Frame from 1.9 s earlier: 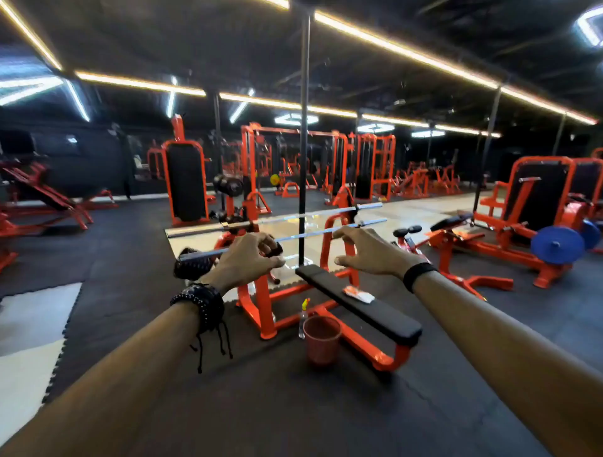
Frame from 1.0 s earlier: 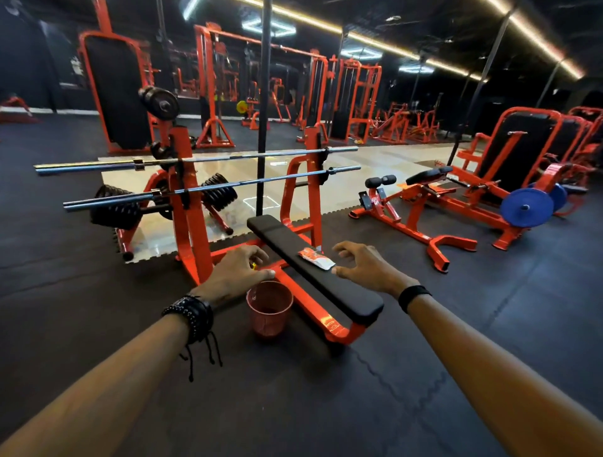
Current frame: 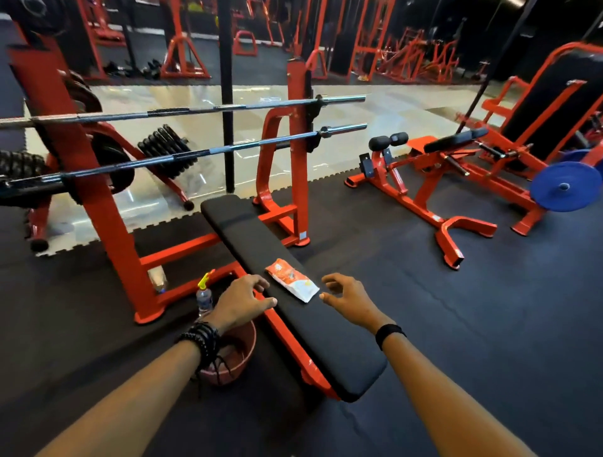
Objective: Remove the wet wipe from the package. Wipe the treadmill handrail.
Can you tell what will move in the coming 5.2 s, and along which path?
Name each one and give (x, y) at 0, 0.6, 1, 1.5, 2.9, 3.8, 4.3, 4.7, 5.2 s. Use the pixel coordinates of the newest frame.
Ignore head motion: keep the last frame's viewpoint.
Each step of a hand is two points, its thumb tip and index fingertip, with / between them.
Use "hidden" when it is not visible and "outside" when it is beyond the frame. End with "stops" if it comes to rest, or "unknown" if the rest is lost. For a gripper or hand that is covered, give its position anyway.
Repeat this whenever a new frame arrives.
white wet wipe: hidden hidden hidden hidden (297, 246) (141, 59) outside hidden hidden
orange and white wet wipe package: (292, 280) (292, 280) (292, 280) (287, 276) (288, 266) hidden hidden hidden hidden
left hand: (278, 299)/(270, 286) (285, 266)/(279, 261) (293, 263)/(286, 262) (297, 284)/(291, 278) (290, 267)/(282, 262) (103, 77)/(81, 55) outside unknown
right hand: (321, 296)/(322, 282) (305, 265)/(306, 261) (303, 264)/(303, 262) (298, 278)/(296, 278) (302, 241)/(303, 246) (140, 32)/(148, 43) outside unknown

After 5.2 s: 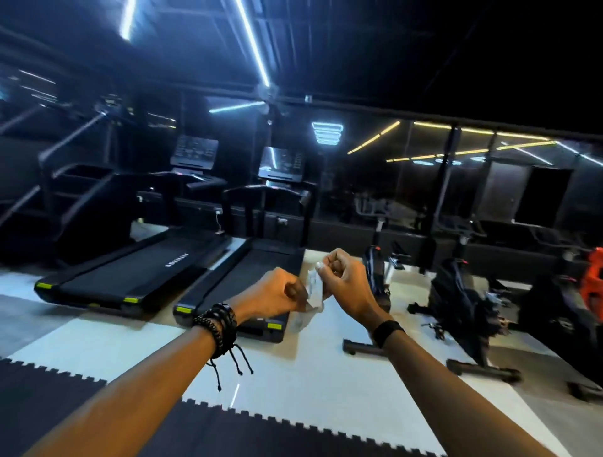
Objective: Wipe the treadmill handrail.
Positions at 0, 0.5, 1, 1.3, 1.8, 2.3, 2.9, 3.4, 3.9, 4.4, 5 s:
white wet wipe: (314, 289) (253, 243) (234, 230) (236, 220) (246, 216) (251, 206) (252, 203) (237, 198) (198, 190) (153, 186) (116, 172)
left hand: (307, 307)/(302, 303) (240, 250)/(236, 249) (221, 227)/(218, 228) (236, 215)/(233, 217) (235, 208)/(237, 205) (236, 204)/(238, 201) (238, 206)/(238, 204) (223, 199)/(223, 198) (185, 191)/(185, 191) (141, 187)/(142, 186) (108, 172)/(109, 172)
right hand: (319, 261)/(324, 267) (269, 229)/(271, 232) (252, 222)/(252, 225) (241, 214)/(242, 218) (247, 214)/(248, 213) (256, 204)/(253, 202) (252, 206)/(251, 201) (236, 198)/(236, 196) (200, 191)/(197, 189) (156, 188)/(150, 184) (120, 172)/(116, 169)

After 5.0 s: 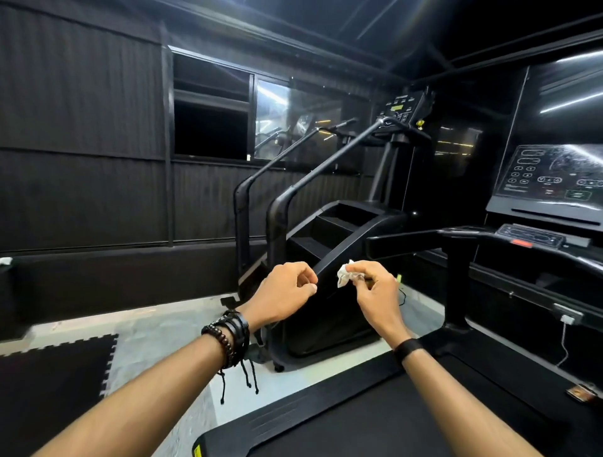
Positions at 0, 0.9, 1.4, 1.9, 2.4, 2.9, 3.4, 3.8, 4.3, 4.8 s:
white wet wipe: (347, 275) (472, 277) outside outside outside outside outside outside outside outside
left hand: (315, 286)/(318, 284) (422, 256)/(423, 255) (521, 282)/(524, 282) outside outside outside outside outside outside outside
right hand: (361, 279)/(349, 268) (487, 286)/(470, 272) outside outside outside outside outside outside outside outside

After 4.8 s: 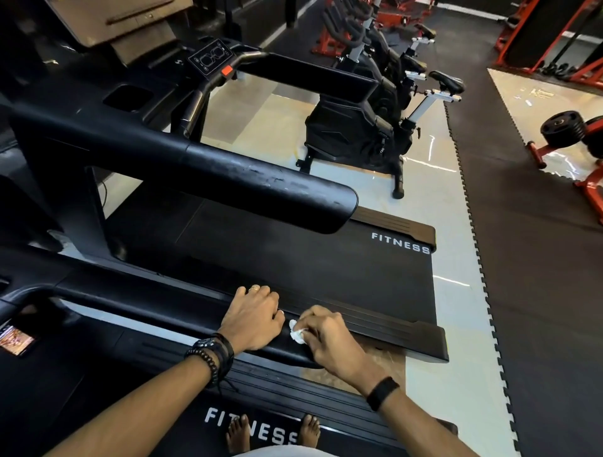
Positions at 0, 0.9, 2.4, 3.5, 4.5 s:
white wet wipe: (297, 332) (297, 338) (319, 340) (289, 318) (301, 321)
left hand: (282, 306)/(273, 309) (282, 306)/(273, 307) (259, 300)/(250, 306) stops
right hand: (305, 335)/(295, 337) (304, 341)/(294, 342) (327, 337)/(315, 337) (294, 317)/(287, 325) (301, 320)/(298, 322)

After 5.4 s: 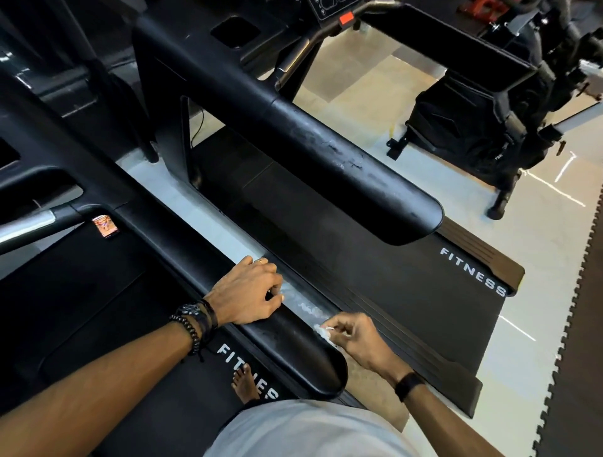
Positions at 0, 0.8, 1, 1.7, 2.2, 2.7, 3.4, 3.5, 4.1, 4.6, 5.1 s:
white wet wipe: (324, 333) (314, 327) (325, 333) (298, 342) (283, 350) (307, 350) (267, 326) (287, 353) (317, 333) (316, 330) (301, 314)
left hand: (284, 292)/(273, 296) (285, 290)/(273, 294) (283, 290)/(273, 295) (282, 289)/(271, 295) (272, 285)/(264, 290) (254, 270)/(245, 277) stops
right hand: (324, 333)/(320, 334) (322, 330)/(317, 331) (320, 329)/(317, 332) (303, 346)/(294, 343) (291, 355)/(284, 350) (304, 353)/(298, 349) (275, 338)/(269, 335) (289, 359)/(284, 357) (313, 329)/(311, 330) (307, 326)/(303, 325) (296, 315)/(295, 318)

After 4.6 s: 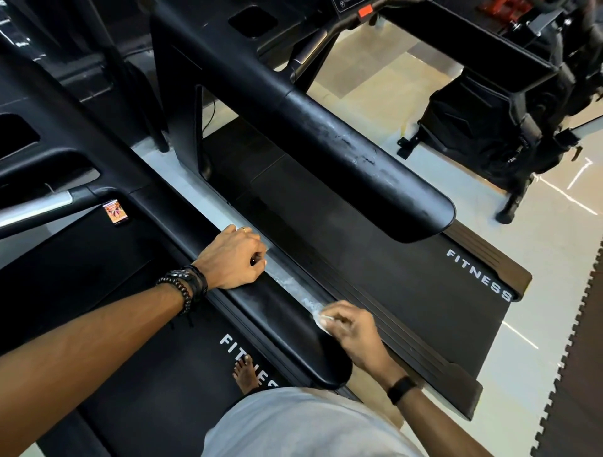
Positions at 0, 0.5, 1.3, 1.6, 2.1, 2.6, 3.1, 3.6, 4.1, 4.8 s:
white wet wipe: (322, 321) (308, 305) (314, 308) (293, 289) (291, 289) (286, 282) (276, 284) (256, 304) (256, 310) (278, 296)
left hand: (264, 259)/(255, 265) (264, 259)/(255, 264) (264, 258)/(255, 264) (263, 257)/(255, 264) (263, 257)/(255, 263) (263, 256)/(255, 262) (263, 256)/(253, 262) (260, 251)/(250, 258) (242, 242)/(232, 244) (242, 241)/(234, 245)
right hand: (313, 317)/(309, 316) (303, 306)/(302, 309) (310, 311)/(310, 313) (293, 293)/(292, 297) (288, 289)/(288, 292) (284, 285)/(283, 288) (274, 284)/(272, 285) (259, 313)/(256, 311) (260, 314)/(253, 310) (270, 292)/(269, 293)

